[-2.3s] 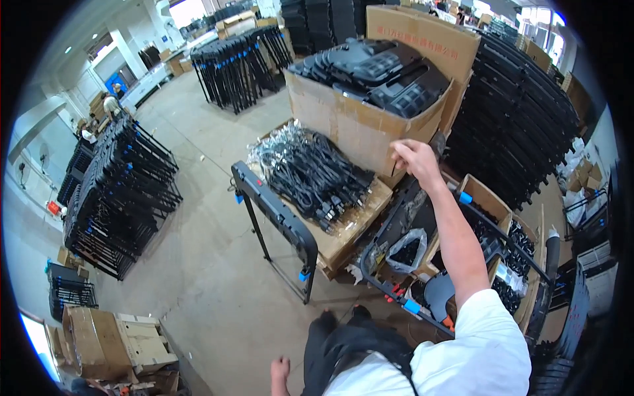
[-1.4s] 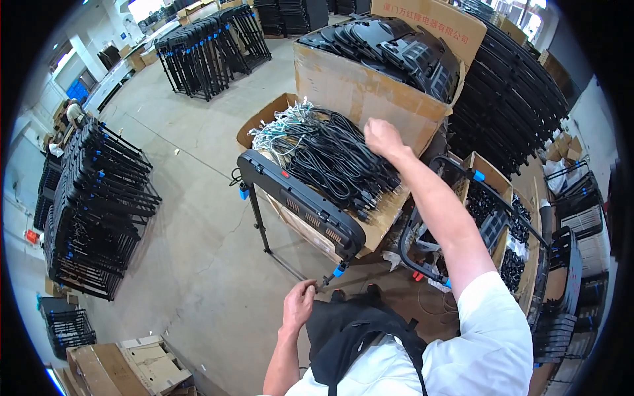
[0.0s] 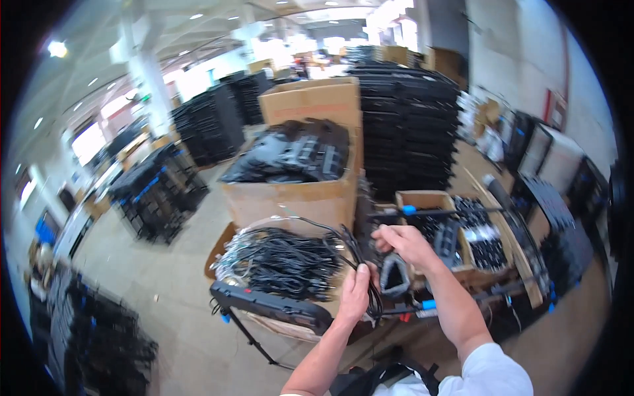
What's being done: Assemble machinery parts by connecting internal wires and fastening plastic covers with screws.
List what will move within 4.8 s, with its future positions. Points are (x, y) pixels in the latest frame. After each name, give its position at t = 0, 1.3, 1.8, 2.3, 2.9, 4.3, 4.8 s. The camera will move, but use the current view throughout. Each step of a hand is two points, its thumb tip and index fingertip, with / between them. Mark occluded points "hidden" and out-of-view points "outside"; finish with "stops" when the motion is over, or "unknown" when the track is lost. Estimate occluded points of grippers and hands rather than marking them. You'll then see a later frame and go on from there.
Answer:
black power cord with green and white wire ends: (357, 259) (466, 330) (451, 342) (407, 349) (398, 347) (390, 334) (389, 334)
left hand: (364, 265)/(375, 270) (443, 318)/(449, 281) (437, 322)/(437, 324) (395, 332)/(399, 333) (392, 323)/(395, 331) (392, 356)/(392, 354) (388, 350)/(392, 356)
right hand: (380, 231)/(375, 241) (474, 339)/(465, 343) (456, 356)/(449, 362) (409, 361)/(403, 369) (400, 356)/(394, 363) (391, 339)/(386, 343) (389, 304)/(395, 309)

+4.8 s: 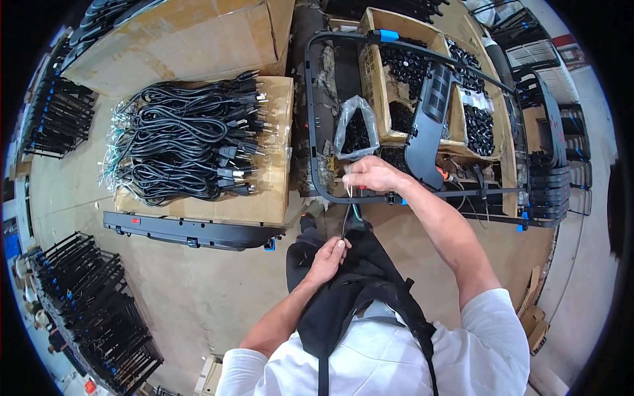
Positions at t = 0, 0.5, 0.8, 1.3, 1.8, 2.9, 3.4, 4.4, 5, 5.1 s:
black power cord with green and white wire ends: (346, 220) (338, 174) (333, 171) (333, 171) (343, 165) (350, 185) (353, 184) (343, 206) (349, 200) (347, 199)
small black cord clip: hidden hidden hidden hidden (354, 136) (349, 208) (343, 212) (342, 215) (341, 219) (337, 217)
left hand: (345, 242)/(350, 248) (346, 211)/(352, 213) (343, 209)/(346, 211) (343, 210)/(345, 210) (351, 206)/(354, 206) (347, 203)/(346, 203) (346, 211)/(347, 213) (343, 216)/(345, 216) (337, 219)/(338, 220) (337, 220)/(338, 221)
right hand: (349, 177)/(355, 183) (341, 138)/(342, 147) (328, 148)/(331, 155) (360, 120)/(354, 121) (356, 147)/(358, 141) (353, 203)/(347, 202) (352, 215)/(349, 207) (350, 217)/(344, 214) (353, 230)/(351, 219) (361, 221)/(369, 207)

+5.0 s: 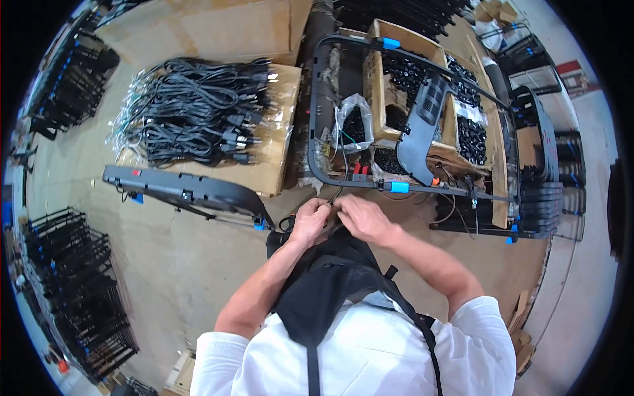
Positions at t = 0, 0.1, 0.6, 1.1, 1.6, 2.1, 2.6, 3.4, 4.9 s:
black power cord with green and white wire ends: (342, 188) (340, 189) (340, 194) (333, 189) (324, 183) (326, 174) (328, 165) (337, 152) (359, 156)
red-handled pliers: (361, 168) (361, 168) (370, 184) (354, 227) (349, 224) (354, 218) (354, 224) (357, 215) (368, 186)
left hand: (328, 206)/(329, 209) (328, 207)/(329, 210) (341, 207)/(343, 209) (333, 201)/(337, 205) (325, 195)/(325, 193) (332, 187)/(329, 195) (333, 183)/(334, 190) (350, 158)/(335, 160) (365, 167)/(352, 167)
right hand: (343, 216)/(342, 206) (351, 212)/(360, 200) (357, 191)/(364, 192) (350, 243)/(360, 218) (346, 243)/(356, 209) (346, 234)/(357, 206) (341, 240)/(358, 208) (336, 228)/(349, 202) (355, 185)/(364, 185)

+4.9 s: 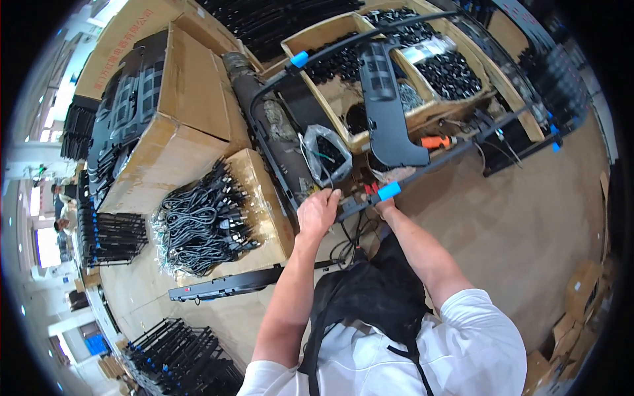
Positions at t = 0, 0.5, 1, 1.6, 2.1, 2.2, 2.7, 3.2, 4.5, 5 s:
black power cord with green and white wire ends: (329, 184) (332, 259) (332, 259) (332, 259) (332, 259) (332, 259) (332, 259) (332, 259) (332, 259) hidden
red-handled pliers: (371, 189) (352, 194) (352, 194) (352, 194) (352, 194) (352, 194) (352, 194) (352, 194) hidden hidden
black L-shaped vented plastic cover: (384, 109) (357, 106) (318, 125) (273, 170) (265, 160) stops
orange pneumatic screwdriver: (436, 143) (436, 143) (436, 143) (436, 143) (436, 143) (436, 143) (416, 135) (428, 125) (383, 88) (308, 122)
handful of small black screws: hidden hidden hidden hidden hidden hidden hidden (371, 168) (334, 152) (303, 163)
left hand: (337, 193)/(330, 198) (356, 150)/(353, 158) (316, 176)/(314, 172) (290, 219)/(279, 214) (371, 163)/(374, 156) (375, 163)/(379, 153) (370, 177)/(373, 171) (375, 165)/(373, 167) (322, 141)/(327, 135) (283, 155)/(295, 151)
right hand: (363, 194)/(371, 188) (400, 226)/(400, 226) (346, 123)/(340, 124) (300, 178)/(295, 176) (422, 210)/(417, 217) (427, 200)/(425, 207) (397, 146)/(397, 153) (420, 139)/(413, 137) (372, 107)/(354, 75) (305, 138)/(293, 109)

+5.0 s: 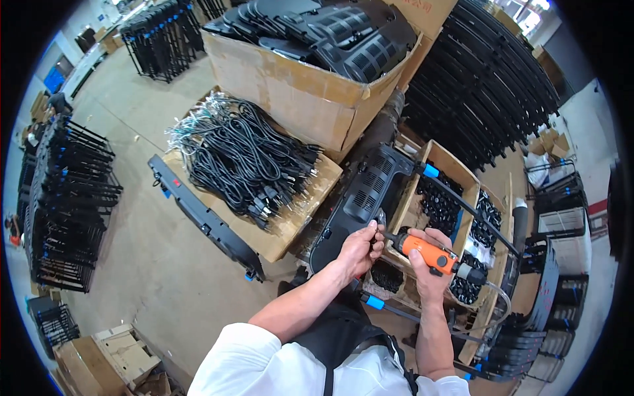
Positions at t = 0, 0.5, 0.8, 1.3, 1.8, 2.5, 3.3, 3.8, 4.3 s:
orange pneumatic screwdriver: (430, 254) (408, 227) (389, 205) (392, 199) (388, 196) (374, 192) (378, 198) (370, 201) (375, 188)
handful of small black screws: (373, 241) (360, 233) (358, 239) hidden hidden hidden hidden hidden hidden
left hand: (373, 220)/(381, 229) (357, 211)/(367, 217) (352, 220)/(364, 224) (328, 247)/(337, 252) (332, 242)/(318, 242) (332, 241)/(321, 243) (336, 245)/(325, 247) (337, 242)/(327, 244) (339, 240)/(329, 242)
right hand: (413, 252)/(429, 230) (391, 231)/(406, 209) (373, 209)/(386, 188) (377, 205)/(389, 183) (373, 203)/(382, 181) (360, 201)/(366, 179) (364, 207)/(371, 184) (359, 209)/(363, 185) (362, 197)/(366, 177)

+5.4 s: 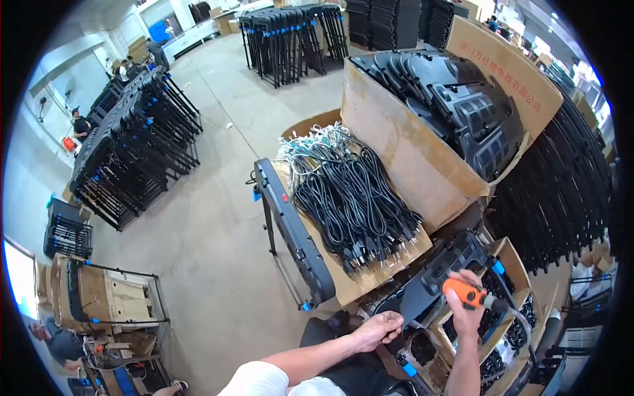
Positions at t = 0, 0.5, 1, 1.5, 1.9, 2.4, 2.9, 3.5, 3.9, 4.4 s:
orange pneumatic screwdriver: (466, 294) (461, 359) (444, 370) (433, 375) (425, 382) (420, 381) (412, 371) (419, 373) (416, 376) (409, 374)
handful of small black screws: hidden (406, 338) (401, 346) (371, 361) hidden hidden hidden hidden (367, 354) (371, 351)
left hand: (401, 318)/(404, 322) (414, 321)/(414, 331) (405, 332)/(409, 337) (379, 346)/(386, 351) (370, 313)/(369, 297) (374, 318)/(369, 299) (374, 318)/(370, 300) (369, 333)/(373, 341) (379, 341)/(385, 346) (379, 334)/(384, 342)
right hand: (447, 293)/(461, 272) (451, 360)/(467, 340) (430, 371)/(444, 352) (419, 372)/(438, 356) (410, 378)/(429, 364) (406, 377)/(422, 364) (398, 368)/(409, 355) (403, 369)/(418, 353) (399, 372)/(417, 356) (393, 372)/(410, 356)

